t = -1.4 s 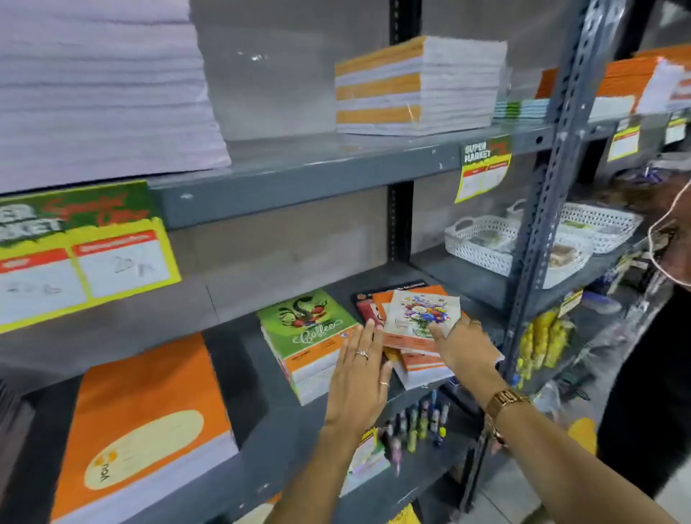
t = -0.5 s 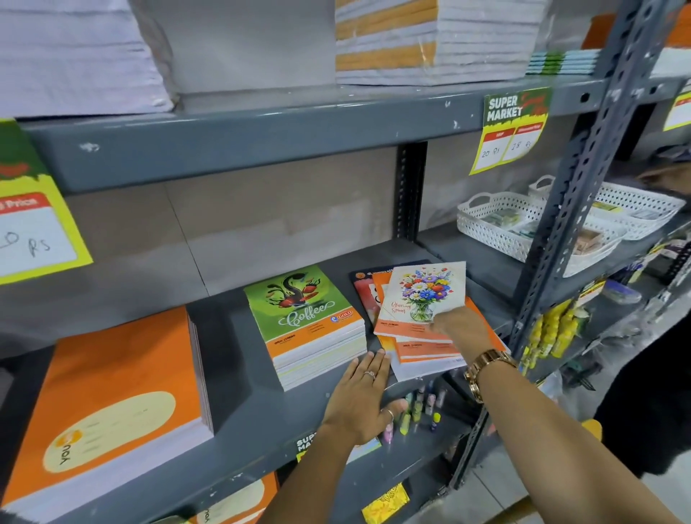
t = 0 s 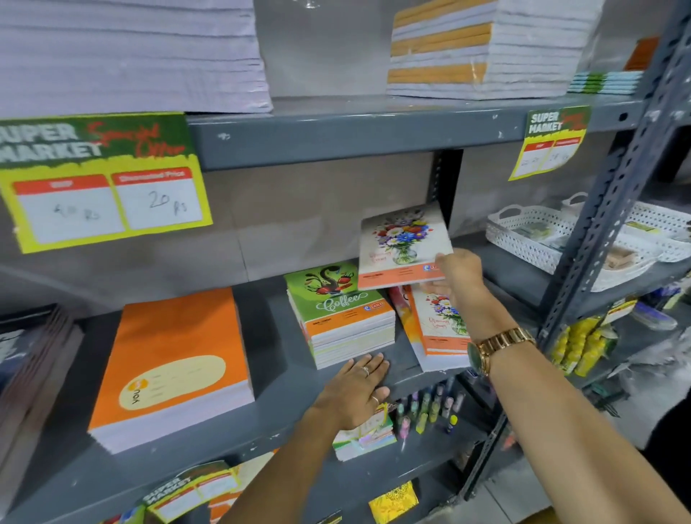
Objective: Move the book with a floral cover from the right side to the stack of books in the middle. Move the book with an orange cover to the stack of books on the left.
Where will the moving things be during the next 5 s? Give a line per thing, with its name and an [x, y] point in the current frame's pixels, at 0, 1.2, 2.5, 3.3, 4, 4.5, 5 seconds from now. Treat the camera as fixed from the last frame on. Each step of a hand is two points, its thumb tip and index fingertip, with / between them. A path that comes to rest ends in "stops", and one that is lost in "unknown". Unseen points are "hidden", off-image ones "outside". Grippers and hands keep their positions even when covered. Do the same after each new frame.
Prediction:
floral cover notebook: [404, 245] [340, 290] hidden hidden hidden hidden hidden
floral cover notebook: [445, 316] [459, 313] [340, 284] [340, 292] stops
orange cover notebook: [441, 323] [441, 323] [441, 323] [468, 314] [465, 309] [464, 303] [460, 246]
left hand: [384, 385]/[387, 356] [413, 378]/[410, 348] [364, 402]/[364, 362] [384, 381]/[377, 352] [443, 351]/[432, 328] [446, 340]/[429, 321] [415, 307]/[420, 303]
right hand: [436, 261]/[435, 255] [449, 338]/[499, 335] [380, 281]/[388, 287] [428, 293]/[440, 300] [477, 334]/[517, 338] [507, 320]/[509, 316] [507, 280]/[513, 265]

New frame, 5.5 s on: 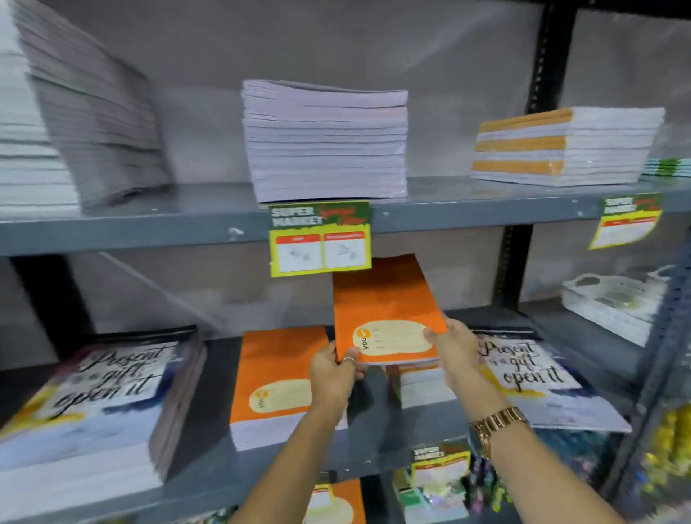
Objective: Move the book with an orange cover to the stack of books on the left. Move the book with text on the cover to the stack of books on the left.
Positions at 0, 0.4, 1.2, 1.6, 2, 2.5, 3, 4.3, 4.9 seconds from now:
orange cover notebook: [388, 311] [305, 346] [290, 363] stops
"Present is a gift, open it" book: [533, 375] [533, 375] [533, 375] [533, 375] [533, 375] [532, 373] [537, 370] [282, 309] [106, 362]
left hand: [354, 347]/[355, 343] [269, 384]/[269, 382] [248, 398]/[240, 407] [295, 385]/[284, 373] [410, 374]/[406, 374] [517, 394]/[505, 397] [504, 407]/[509, 402] [231, 378]/[236, 363] outside
right hand: [426, 331]/[428, 324] [340, 360]/[346, 352] [321, 382]/[337, 383] [373, 352]/[372, 352] [489, 375]/[488, 361] [582, 393]/[606, 385] [600, 396]/[609, 401] [331, 342]/[341, 339] [141, 392]/[174, 382]

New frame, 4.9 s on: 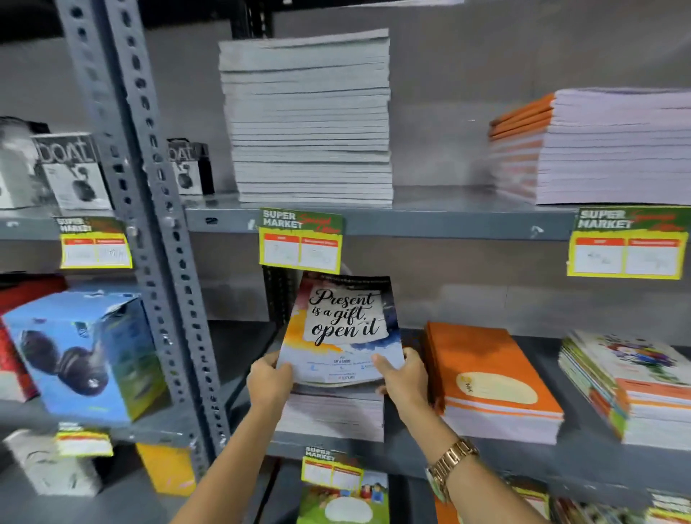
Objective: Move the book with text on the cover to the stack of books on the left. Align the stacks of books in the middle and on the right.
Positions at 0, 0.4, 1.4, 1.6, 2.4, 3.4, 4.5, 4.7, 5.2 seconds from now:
"Present is a gift, open it" book: [342, 328] [338, 347] [336, 350] [336, 350] [336, 351] [336, 351] [327, 350] stops
left hand: [283, 368]/[294, 364] [278, 372]/[278, 380] [305, 391]/[304, 367] [305, 391]/[303, 367] [304, 390]/[302, 368] [304, 389]/[301, 368] [474, 406]/[461, 373] [464, 402]/[458, 371] [456, 408]/[458, 375]
right hand: [375, 359]/[392, 356] [364, 377]/[380, 382] [349, 396]/[356, 369] [354, 422]/[361, 394] [350, 393]/[356, 372] [350, 396]/[353, 374] [535, 412]/[531, 384] [536, 413]/[530, 383] [541, 419]/[529, 386]

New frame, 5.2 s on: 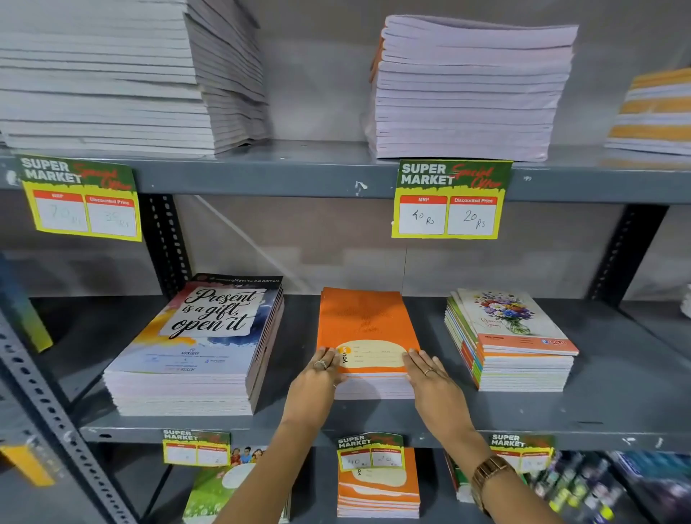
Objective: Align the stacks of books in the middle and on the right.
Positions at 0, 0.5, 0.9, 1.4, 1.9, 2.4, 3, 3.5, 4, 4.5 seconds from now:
left hand: [331, 373]/[337, 341] [334, 377]/[341, 347] [342, 371]/[340, 349] [435, 347]/[421, 320] [507, 348]/[478, 325] [514, 348]/[488, 330] [515, 362]/[490, 334] [526, 353]/[472, 315] [502, 349]/[490, 320] [501, 350]/[492, 320]
right hand: [410, 377]/[403, 346] [410, 373]/[404, 344] [409, 370]/[406, 344] [525, 344]/[531, 324] [542, 327]/[542, 327] [537, 327]/[527, 324] [537, 328]/[536, 325] [537, 324]/[538, 306] [534, 357]/[530, 334] [540, 353]/[531, 333]

